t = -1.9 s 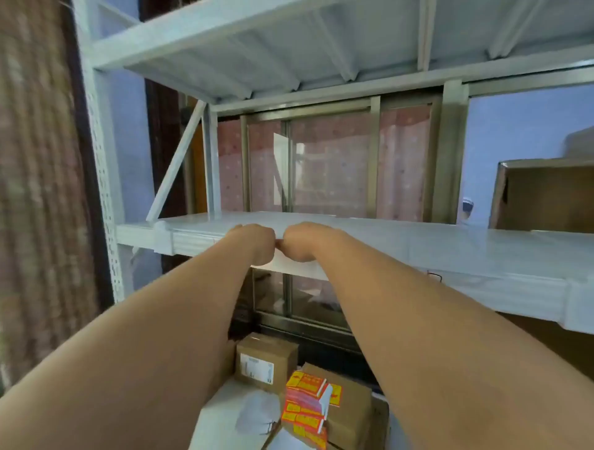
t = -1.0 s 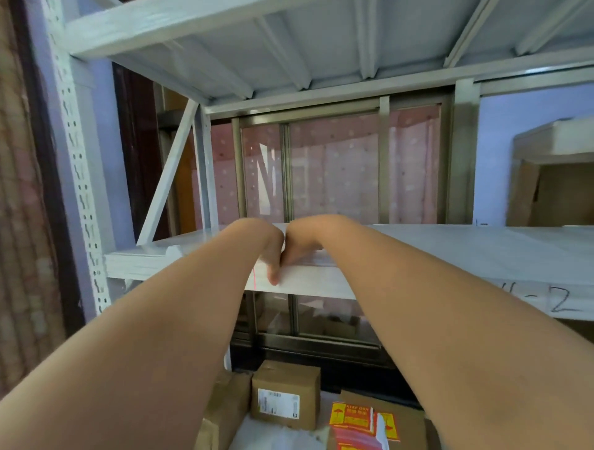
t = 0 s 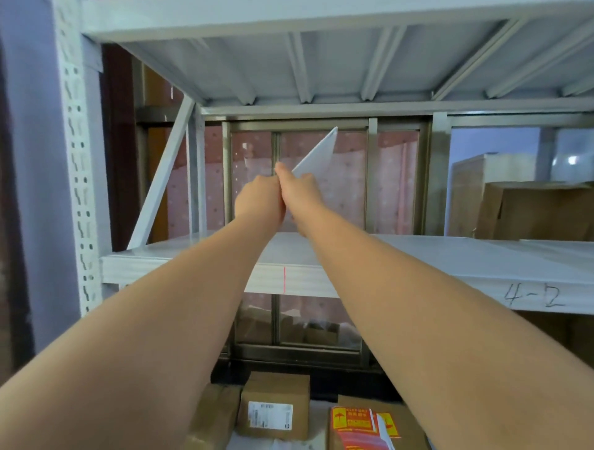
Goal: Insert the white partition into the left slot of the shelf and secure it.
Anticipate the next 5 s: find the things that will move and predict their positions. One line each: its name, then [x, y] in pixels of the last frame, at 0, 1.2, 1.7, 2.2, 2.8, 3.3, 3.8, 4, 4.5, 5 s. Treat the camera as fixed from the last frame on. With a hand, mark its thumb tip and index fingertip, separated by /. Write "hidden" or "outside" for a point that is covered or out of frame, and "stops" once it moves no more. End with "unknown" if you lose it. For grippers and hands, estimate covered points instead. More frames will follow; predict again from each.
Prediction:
white translucent partition panel: [299, 176] [271, 186] [235, 176] [228, 178] [206, 164] [196, 163] [202, 162] [209, 161] [210, 160] [215, 164]
left hand: [267, 192]/[273, 189] [223, 239]/[217, 242] [222, 246]/[216, 242] [212, 259]/[208, 247] [212, 259]/[198, 236] [211, 257]/[207, 235] [207, 258]/[207, 240] [176, 257]/[202, 241] [214, 164]/[209, 175] [199, 183]/[198, 174]
right hand: [274, 164]/[291, 179] [239, 204]/[261, 194] [214, 225]/[229, 202] [208, 221]/[212, 227] [191, 206]/[206, 183] [189, 209]/[195, 221] [195, 215]/[197, 223] [199, 216]/[201, 223] unknown

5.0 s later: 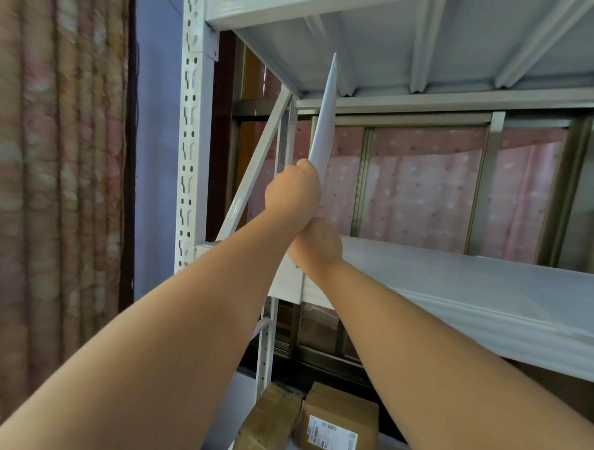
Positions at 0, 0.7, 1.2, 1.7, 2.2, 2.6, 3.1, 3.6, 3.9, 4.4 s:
white translucent partition panel: [319, 160] [372, 173] [336, 161] [342, 163] [326, 159] [321, 159] [295, 165] [314, 167] [309, 161] [313, 161]
left hand: [299, 180]/[297, 169] [316, 198]/[312, 196] [311, 172]/[306, 179] [316, 186]/[311, 185] [308, 183]/[303, 179] [302, 185]/[298, 179] [296, 189]/[290, 205] [270, 260]/[298, 240] [288, 266]/[299, 241] [291, 266]/[294, 240]
right hand: [304, 234]/[302, 245] [299, 236]/[301, 253] [286, 226]/[296, 248] [295, 226]/[298, 239] [286, 223]/[296, 228] [288, 228]/[295, 253] [292, 232]/[299, 254] [295, 226]/[302, 232] [297, 217]/[301, 231] [287, 204]/[304, 176]

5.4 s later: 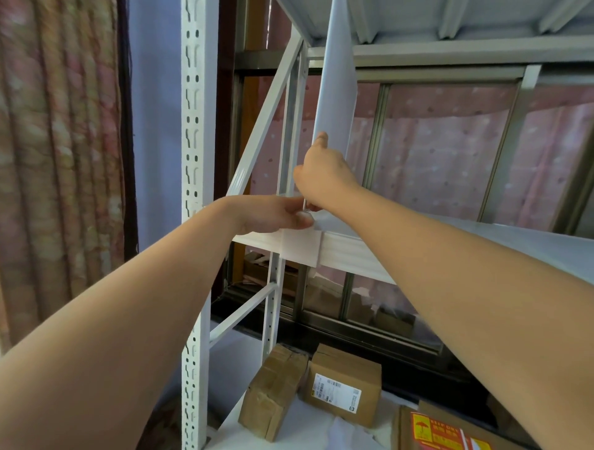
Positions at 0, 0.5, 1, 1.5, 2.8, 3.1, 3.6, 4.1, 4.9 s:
white translucent partition panel: [334, 111] [339, 114] [339, 109] [334, 116] [338, 113] [335, 114] [350, 116] [336, 126] [337, 121]
left hand: [317, 220]/[320, 203] [300, 165]/[310, 155] [309, 147]/[307, 138] [309, 155]/[306, 152] [301, 143]/[315, 126] [301, 146]/[310, 129] [304, 149]/[307, 137] [292, 155]/[300, 149] [316, 143]/[307, 147]
right hand: [305, 166]/[326, 125] [309, 168]/[321, 148] [308, 177]/[312, 191] [314, 192]/[313, 208] [304, 176]/[311, 199] [303, 178]/[311, 200] [312, 192]/[314, 208] [311, 192]/[311, 212] [301, 195]/[313, 220]

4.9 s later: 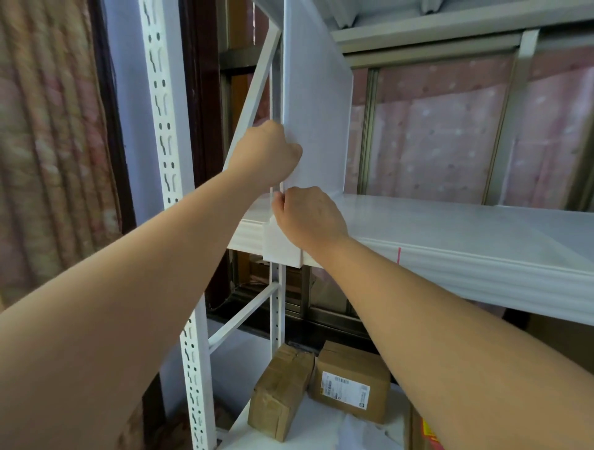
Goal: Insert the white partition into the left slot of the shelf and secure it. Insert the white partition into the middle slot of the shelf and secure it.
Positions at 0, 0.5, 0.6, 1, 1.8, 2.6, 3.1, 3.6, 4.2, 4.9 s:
white translucent partition panel: [316, 113] [316, 112] [316, 111] [316, 112] [316, 116] [315, 115] [360, 137] stops
white translucent partition panel: [562, 234] [562, 234] [562, 234] [562, 234] [562, 234] [562, 234] [562, 234] [562, 234] outside outside
left hand: [290, 139]/[283, 144] [284, 106]/[282, 125] [285, 104]/[282, 124] [279, 126]/[281, 132] [289, 191]/[281, 200] [290, 195]/[279, 203] [343, 186]/[344, 173] outside outside outside

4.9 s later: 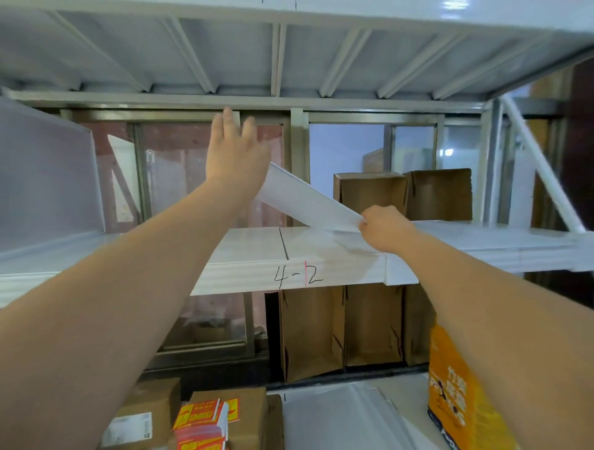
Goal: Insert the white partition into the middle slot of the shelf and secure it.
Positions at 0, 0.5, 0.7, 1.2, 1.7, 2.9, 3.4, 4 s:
white translucent partition panel: [302, 197] [315, 155] [320, 146] [349, 149] [339, 154] [346, 150] [349, 147] [354, 153]
left hand: [250, 158]/[254, 144] [365, 158]/[331, 150] [391, 191]/[352, 167] [410, 202]/[387, 168] [400, 201]/[379, 187] [390, 165]/[379, 152] [390, 170]/[378, 141] [395, 180]/[390, 144]
right hand: [364, 223]/[367, 235] [373, 205]/[377, 217] [380, 205]/[385, 216] [404, 213]/[400, 229] [393, 213]/[387, 221] [395, 200]/[406, 216] [395, 208]/[397, 223] [400, 224]/[413, 237]

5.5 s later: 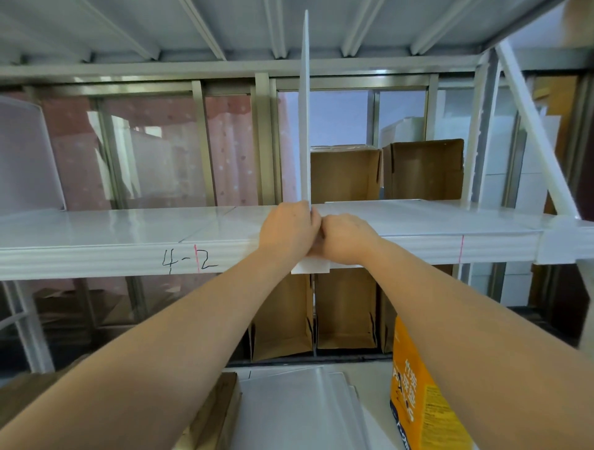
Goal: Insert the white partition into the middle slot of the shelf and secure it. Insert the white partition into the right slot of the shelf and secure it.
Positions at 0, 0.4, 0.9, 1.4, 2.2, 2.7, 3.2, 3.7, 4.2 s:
white translucent partition panel: [427, 216] [427, 216] [427, 216] [427, 216] [427, 216] [427, 216] [443, 214] [475, 203] [491, 126]
left hand: [312, 204]/[305, 221] [309, 204]/[302, 217] [307, 212]/[300, 223] [312, 213]/[303, 225] [316, 212]/[304, 227] [313, 227]/[310, 197] [428, 224]/[422, 206] [436, 205]/[443, 200] [500, 136]/[462, 90]
right hand: [300, 239]/[320, 244] [303, 233]/[308, 233] [299, 235]/[305, 194] [297, 234]/[304, 232] [314, 234]/[318, 242] [316, 232]/[316, 194] [431, 252]/[416, 222] [509, 212]/[489, 210] [567, 178]/[543, 159]

